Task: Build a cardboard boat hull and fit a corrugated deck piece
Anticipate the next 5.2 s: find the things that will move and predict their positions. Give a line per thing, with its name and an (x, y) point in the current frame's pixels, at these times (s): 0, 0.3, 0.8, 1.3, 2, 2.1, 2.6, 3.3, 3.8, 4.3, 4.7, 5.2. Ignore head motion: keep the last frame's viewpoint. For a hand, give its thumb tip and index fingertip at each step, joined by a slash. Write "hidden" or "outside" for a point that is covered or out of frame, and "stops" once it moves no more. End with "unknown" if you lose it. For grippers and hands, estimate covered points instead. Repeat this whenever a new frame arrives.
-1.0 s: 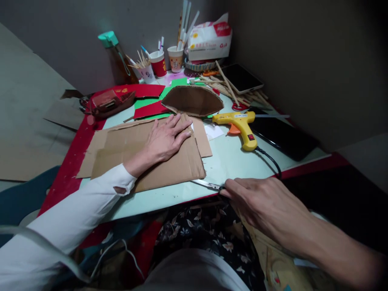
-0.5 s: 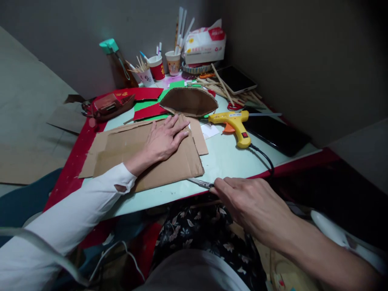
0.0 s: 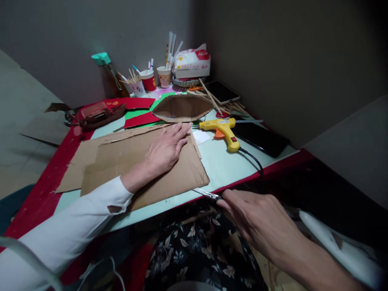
scissors with dark handles: (212, 196) (204, 194) (200, 192) (198, 195) (194, 199) (197, 201) (198, 205) (194, 208) (189, 208) (205, 203) (203, 203) (200, 206)
large brown cardboard sheet: (145, 170) (145, 169) (145, 167) (147, 167) (149, 167) (150, 167) (148, 169) (146, 170) (146, 168) (158, 172) (156, 184) (156, 182)
left hand: (187, 139)/(190, 125) (187, 141)/(193, 132) (187, 140)/(191, 133) (187, 139)/(191, 133) (187, 140)/(192, 133) (187, 140)/(192, 134) (187, 141)/(192, 134) (189, 140)/(193, 134) (189, 140)/(194, 134) (195, 140)/(207, 130) (182, 172)/(199, 159) (182, 168)/(199, 157)
right hand: (221, 203)/(231, 214) (213, 198)/(218, 208) (208, 198)/(211, 204) (204, 199)/(207, 206) (201, 206)/(206, 214) (204, 207)/(209, 217) (207, 212)/(213, 224) (202, 212)/(205, 226) (193, 212)/(198, 224) (210, 209)/(219, 220) (208, 204)/(213, 216) (208, 211)/(216, 226)

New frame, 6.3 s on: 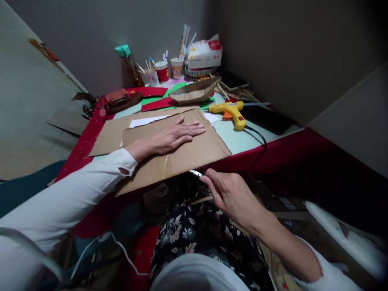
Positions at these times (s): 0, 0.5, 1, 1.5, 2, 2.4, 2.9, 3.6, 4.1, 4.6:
scissors with dark handles: (198, 175) (195, 177) (191, 178) (188, 178) (187, 183) (186, 189) (185, 180) (194, 178) (191, 184) (187, 186)
large brown cardboard sheet: (172, 149) (172, 149) (172, 150) (172, 150) (174, 149) (174, 149) (176, 148) (184, 145) stops
left hand: (194, 139)/(208, 133) (193, 138)/(206, 131) (192, 137)/(205, 131) (192, 137)/(205, 131) (191, 137)/(205, 131) (191, 137)/(204, 131) (195, 135)/(206, 128) (200, 131)/(212, 125) stops
right hand: (203, 178)/(208, 190) (199, 181)/(205, 192) (195, 181)/(203, 193) (193, 182)/(201, 195) (192, 185)/(200, 199) (194, 193)/(198, 209) (190, 183)/(195, 195) (198, 180)/(201, 193) (199, 188)/(201, 203) (194, 192)/(195, 205)

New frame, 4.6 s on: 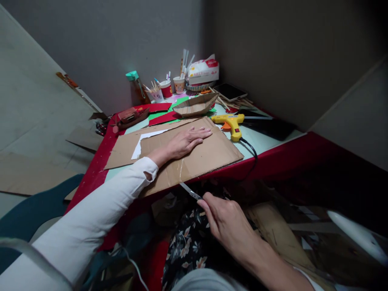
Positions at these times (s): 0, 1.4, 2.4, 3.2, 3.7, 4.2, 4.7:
scissors with dark handles: (193, 194) (174, 192) (186, 190) (175, 192) (170, 194) (167, 195) (164, 196)
left hand: (204, 141)/(213, 134) (203, 141)/(212, 134) (183, 155)/(198, 149) stops
right hand: (200, 199)/(203, 213) (177, 194)/(179, 204) (192, 192)/(198, 204) (178, 196)/(182, 207) (171, 198)/(177, 209) (169, 200)/(175, 212) (167, 200)/(172, 212)

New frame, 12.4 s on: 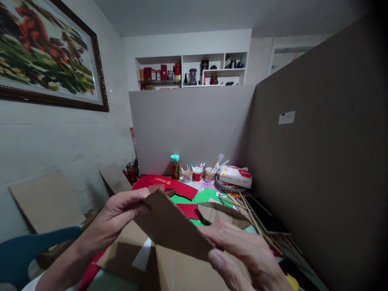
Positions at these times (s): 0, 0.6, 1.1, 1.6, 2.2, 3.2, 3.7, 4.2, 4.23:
small corrugated cardboard piece: (173, 225) (165, 238) (158, 270) outside outside (176, 277) (184, 281) (188, 284) (188, 283)
left hand: (149, 203)/(151, 204) (142, 231)/(151, 225) (128, 253)/(145, 250) (134, 286)/(148, 280) outside outside outside outside outside
right hand: (211, 248)/(193, 228) (191, 278)/(170, 256) outside/(166, 251) outside/(165, 284) outside outside outside outside outside

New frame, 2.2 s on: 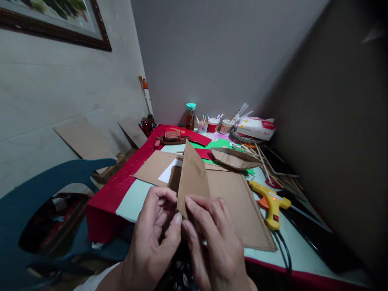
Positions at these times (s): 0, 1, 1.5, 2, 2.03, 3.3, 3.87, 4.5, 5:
small corrugated cardboard piece: (192, 182) (197, 177) (204, 178) (209, 179) (208, 178) (209, 187) (194, 181) (213, 180) (214, 183)
left hand: (175, 209)/(177, 203) (201, 229)/(209, 237) (206, 214)/(208, 225) (218, 215)/(209, 212) (217, 214)/(209, 212) (204, 199)/(213, 206) (192, 198)/(194, 197) (215, 200)/(215, 203) (209, 209)/(213, 221)
right hand: (194, 221)/(187, 204) (219, 231)/(208, 219) (230, 217)/(220, 220) (231, 213)/(221, 215) (230, 213)/(220, 216) (236, 197)/(227, 200) (219, 214)/(209, 208) (229, 211)/(223, 207) (223, 212)/(226, 202)

